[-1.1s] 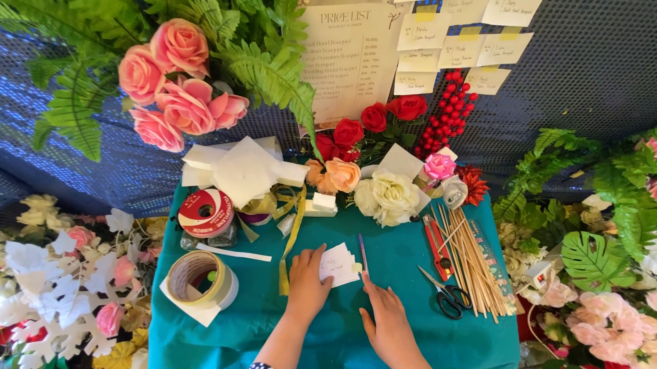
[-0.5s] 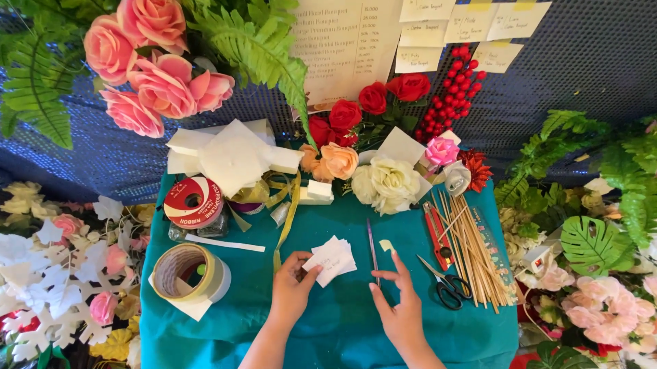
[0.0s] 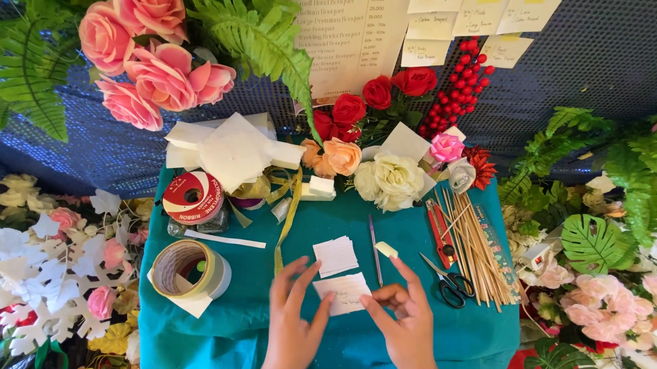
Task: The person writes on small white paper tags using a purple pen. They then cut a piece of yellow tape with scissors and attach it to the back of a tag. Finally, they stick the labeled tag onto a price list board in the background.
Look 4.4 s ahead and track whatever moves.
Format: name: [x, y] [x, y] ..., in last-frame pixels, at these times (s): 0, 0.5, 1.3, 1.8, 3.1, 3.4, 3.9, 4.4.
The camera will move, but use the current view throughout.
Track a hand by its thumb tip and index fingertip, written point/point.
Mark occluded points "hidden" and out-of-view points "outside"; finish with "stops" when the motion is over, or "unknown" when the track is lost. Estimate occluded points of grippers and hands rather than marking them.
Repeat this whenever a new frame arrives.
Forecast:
white paper tag with handwriting: [343, 294] [346, 304] [350, 317] [344, 317] [340, 313] [335, 304] [278, 293] [307, 292]
blank lined white paper tag: hidden hidden hidden [351, 316] [350, 321] [352, 317] [360, 273] [331, 259]
small piece of yellow tape: [386, 249] [391, 262] [393, 276] [388, 279] [385, 273] [376, 278] [383, 245] [382, 243]
left hand: [334, 299]/[324, 270] [357, 333]/[349, 320] [358, 341]/[356, 325] [355, 340]/[353, 323] [356, 329]/[351, 322] [337, 320]/[340, 319] [265, 310]/[268, 304] [309, 325]/[307, 308]
right hand: [364, 299]/[391, 257] [372, 323]/[397, 273] [364, 342]/[400, 285] [361, 342]/[396, 286] [368, 329]/[394, 284] [366, 320]/[390, 281] [371, 279]/[388, 252] [360, 283]/[384, 251]

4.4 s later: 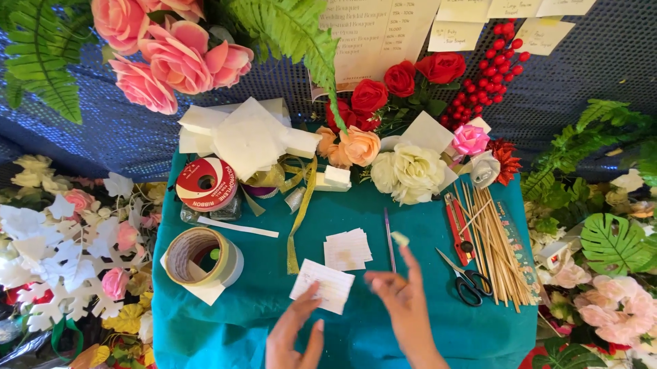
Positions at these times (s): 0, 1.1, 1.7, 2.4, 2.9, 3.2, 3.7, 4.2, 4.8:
white paper tag with handwriting: [322, 286] [349, 322] [354, 324] [353, 322] [354, 325] [352, 327] [349, 317] [351, 323] [356, 322]
small piece of yellow tape: [400, 239] [360, 316] [359, 303] [358, 301] [357, 300] [354, 301] [352, 298] [355, 305] [356, 301]
left hand: [324, 320]/[322, 303] [348, 313]/[352, 296] [350, 313]/[357, 301] [350, 312]/[352, 301] [354, 313]/[352, 303] [347, 310]/[351, 303] [344, 305]/[348, 300] [352, 308]/[350, 307] [350, 306]/[354, 303]
right hand: [377, 279]/[401, 246] [367, 305]/[367, 305] [364, 301]/[367, 298] [362, 299]/[368, 299] [358, 302]/[369, 300] [354, 306]/[366, 294] [356, 307]/[359, 303] [355, 313]/[357, 311] [365, 307]/[361, 304]

